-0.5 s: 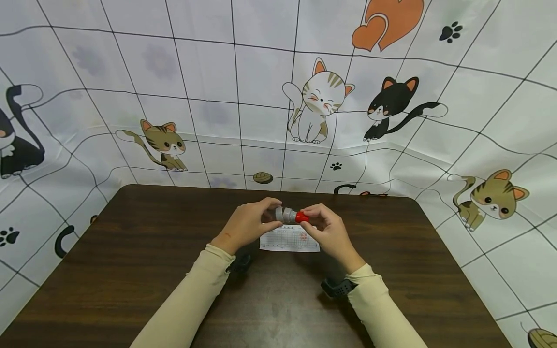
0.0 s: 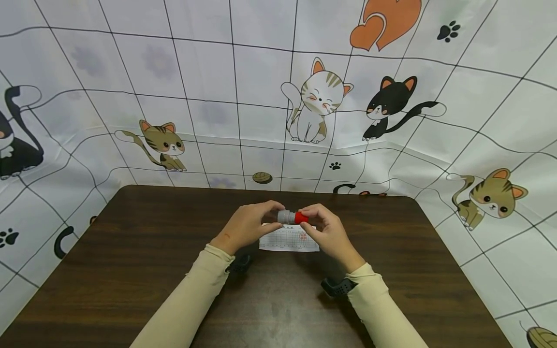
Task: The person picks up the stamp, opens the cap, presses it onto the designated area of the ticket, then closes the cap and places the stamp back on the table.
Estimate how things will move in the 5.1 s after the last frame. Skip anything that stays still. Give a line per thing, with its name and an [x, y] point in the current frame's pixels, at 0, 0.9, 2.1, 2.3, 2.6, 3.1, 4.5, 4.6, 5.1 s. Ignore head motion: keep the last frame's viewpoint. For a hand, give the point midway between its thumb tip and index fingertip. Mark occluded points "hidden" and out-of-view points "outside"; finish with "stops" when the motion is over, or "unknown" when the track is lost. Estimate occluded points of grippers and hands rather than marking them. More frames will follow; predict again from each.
red and grey stamp: [295, 217] [297, 217] [296, 220] [295, 222] [296, 219] [297, 219] [298, 216] [298, 216] [306, 211]
clear plastic stamp cap: [281, 217] [287, 217] [285, 220] [285, 222] [285, 219] [286, 218] [286, 216] [287, 216] [295, 211]

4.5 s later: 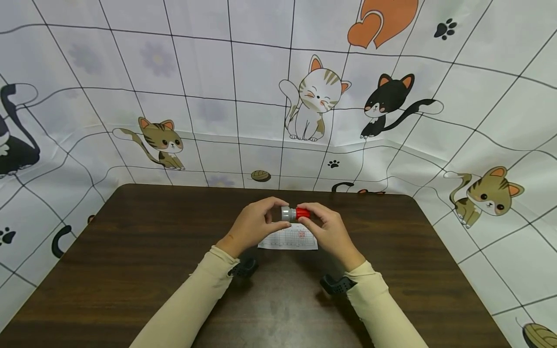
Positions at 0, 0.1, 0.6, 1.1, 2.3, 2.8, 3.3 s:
red and grey stamp: [296, 214] [296, 214] [304, 209] [315, 209] [331, 208] [327, 208] [326, 209]
clear plastic stamp cap: [285, 214] [285, 214] [293, 209] [306, 208] [327, 213] [324, 214] [322, 215]
left hand: [286, 215] [286, 215] [280, 213] [270, 228] [268, 235] [268, 235] unknown
right hand: [294, 214] [294, 214] [303, 210] [314, 209] [327, 201] [322, 201] [319, 202]

